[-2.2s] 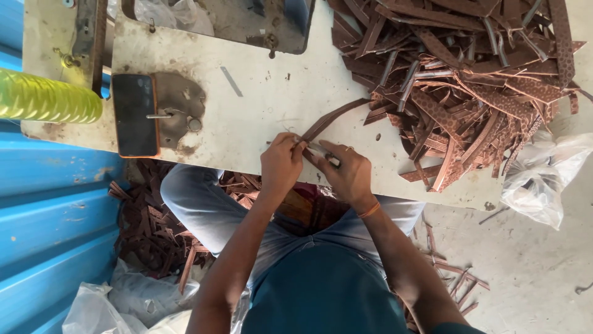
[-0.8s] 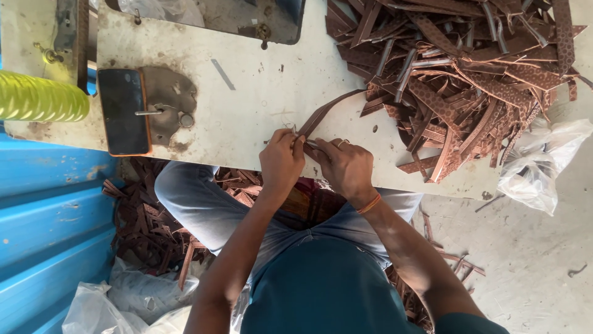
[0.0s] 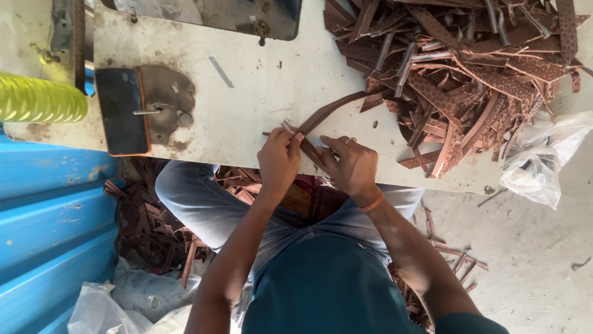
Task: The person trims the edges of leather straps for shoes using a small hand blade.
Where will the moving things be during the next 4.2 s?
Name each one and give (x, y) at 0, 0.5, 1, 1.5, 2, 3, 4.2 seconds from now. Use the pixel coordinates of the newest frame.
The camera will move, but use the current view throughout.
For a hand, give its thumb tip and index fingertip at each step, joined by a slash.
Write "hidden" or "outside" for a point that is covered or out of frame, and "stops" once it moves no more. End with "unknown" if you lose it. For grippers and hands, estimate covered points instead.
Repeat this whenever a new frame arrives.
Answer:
small thread snips: (328, 151) (318, 144) (324, 145) (311, 144) (314, 144) (314, 144) (311, 148)
left hand: (300, 136)/(298, 139) (301, 143)/(300, 141) (292, 135)/(293, 134) (294, 135)/(291, 135) (288, 134)/(291, 134) (295, 141)/(293, 136) (293, 136)/(287, 136)
right hand: (320, 147)/(324, 139) (313, 143)/(315, 138) (318, 146)/(321, 136) (307, 145)/(308, 138) (309, 147)/(311, 137) (305, 144)/(310, 141) (304, 149)/(305, 145)

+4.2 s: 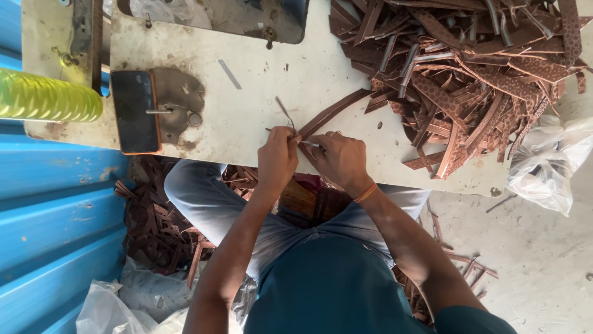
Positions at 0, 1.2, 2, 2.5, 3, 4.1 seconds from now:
small thread snips: (315, 146) (314, 141) (316, 140) (315, 143) (312, 144) (321, 156)
left hand: (298, 135)/(292, 135) (286, 130)/(283, 134) (302, 133)/(292, 128) (295, 132)/(291, 134) (290, 130)/(288, 134) (289, 203)/(291, 201)
right hand: (308, 147)/(309, 143) (306, 144)/(319, 138) (310, 141)/(320, 137) (309, 145)/(320, 140) (306, 146)/(316, 142) (313, 154)/(322, 136)

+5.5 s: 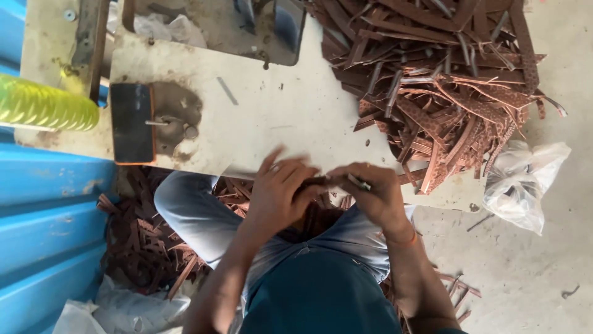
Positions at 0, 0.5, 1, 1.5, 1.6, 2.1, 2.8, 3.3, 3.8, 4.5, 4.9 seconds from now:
small thread snips: (357, 183) (332, 168) (318, 160) (324, 165) (321, 173) (315, 178) (320, 162) (312, 159) (314, 156) (309, 157) (307, 156)
brown V-shaped leather strap: (317, 182) (282, 137) (291, 141) (300, 139) (291, 140) (274, 130) (300, 140) (299, 141) stops
left hand: (317, 183)/(315, 160) (276, 150)/(273, 147) (287, 153)/(287, 143) (299, 144)/(291, 147) (295, 148)/(288, 151) (273, 133)/(265, 135) (296, 149)/(292, 149) (294, 152)/(292, 149) (291, 151)/(291, 150) stops
right hand: (339, 183)/(333, 174) (319, 167)/(322, 158) (302, 158)/(303, 150) (311, 167)/(318, 152) (308, 176)/(314, 160) (305, 177)/(300, 167) (312, 165)/(317, 151) (305, 156)/(309, 152) (311, 158)/(312, 150) (307, 158)/(307, 153) (304, 158)/(305, 154)

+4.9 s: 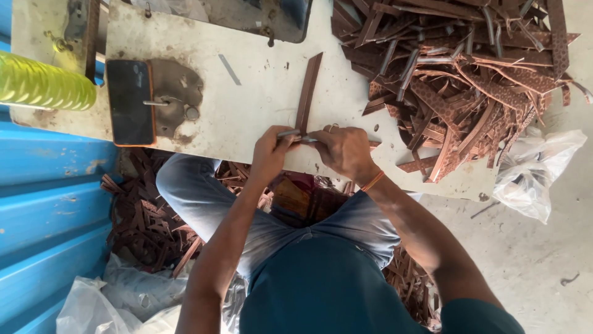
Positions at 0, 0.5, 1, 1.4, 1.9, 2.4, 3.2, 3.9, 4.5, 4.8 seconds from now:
small thread snips: (312, 141) (315, 144) (311, 141) (312, 144) (313, 143) (234, 204) (350, 147) (343, 161) (332, 149) (330, 131)
brown V-shaped leather strap: (301, 128) (298, 126) (301, 129) (301, 130) (304, 130) (209, 175) hidden hidden hidden hidden
brown V-shaped leather strap: hidden hidden hidden hidden hidden hidden (413, 127) (294, 153) (295, 140) (300, 134)
left hand: (292, 138)/(293, 134) (288, 137)/(287, 136) (287, 138)/(289, 137) (277, 140)/(281, 141) (235, 143)/(251, 142) (303, 176)/(300, 176) (309, 182)/(314, 183) (275, 129)/(288, 132) (294, 149)/(287, 135) (293, 147)/(295, 137)
right hand: (309, 143)/(310, 139) (311, 147)/(312, 141) (309, 143)/(310, 140) (307, 148)/(308, 141) (307, 146)/(309, 138) (236, 223)/(238, 194) (381, 153)/(367, 134) (324, 158)/(326, 140) (319, 146)/(322, 136) (331, 133)/(332, 129)

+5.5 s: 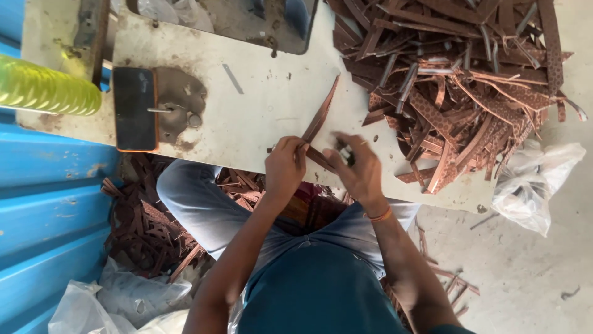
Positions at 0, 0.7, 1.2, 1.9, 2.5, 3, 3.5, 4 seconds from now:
small thread snips: (344, 151) (330, 161) (324, 155) (327, 157) (321, 151) (322, 152) (322, 152) (316, 152)
left hand: (306, 144)/(303, 144) (307, 145)/(303, 146) (307, 145)/(303, 145) (299, 143)/(300, 142) (301, 145)/(300, 144) (303, 145)/(301, 143) (294, 142)/(298, 142) (288, 138)/(296, 142)
right hand: (326, 149)/(336, 130) (320, 159)/(327, 146) (318, 156)/(323, 148) (319, 155)/(321, 151) (315, 151)/(319, 145) (314, 154)/(319, 147) (317, 153)/(320, 145) (309, 153)/(314, 147)

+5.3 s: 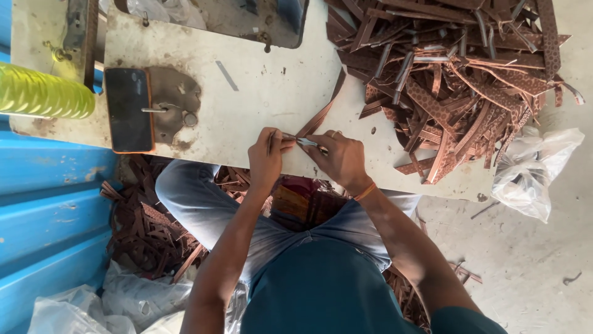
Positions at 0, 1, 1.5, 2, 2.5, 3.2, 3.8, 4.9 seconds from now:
small thread snips: (313, 145) (228, 219) (446, 118) (354, 158) (346, 161) (347, 164) (340, 141) (335, 117)
brown V-shaped leather strap: (304, 134) (189, 235) hidden hidden hidden hidden hidden hidden
brown V-shaped leather strap: hidden hidden hidden (316, 164) (268, 135) (288, 140) (281, 133) (292, 134)
left hand: (279, 133)/(285, 136) (319, 187)/(320, 190) (283, 179)/(288, 182) (323, 170)/(326, 166) (277, 141)/(274, 129) (278, 148)/(282, 148) (287, 149)/(290, 147) (282, 151)/(286, 133)
right hand: (305, 147)/(309, 139) (227, 231)/(214, 199) (439, 121)/(452, 112) (335, 155)/(334, 145) (330, 163)/(330, 153) (325, 157)/(325, 137) (323, 140)/(320, 129) (322, 119)/(333, 106)

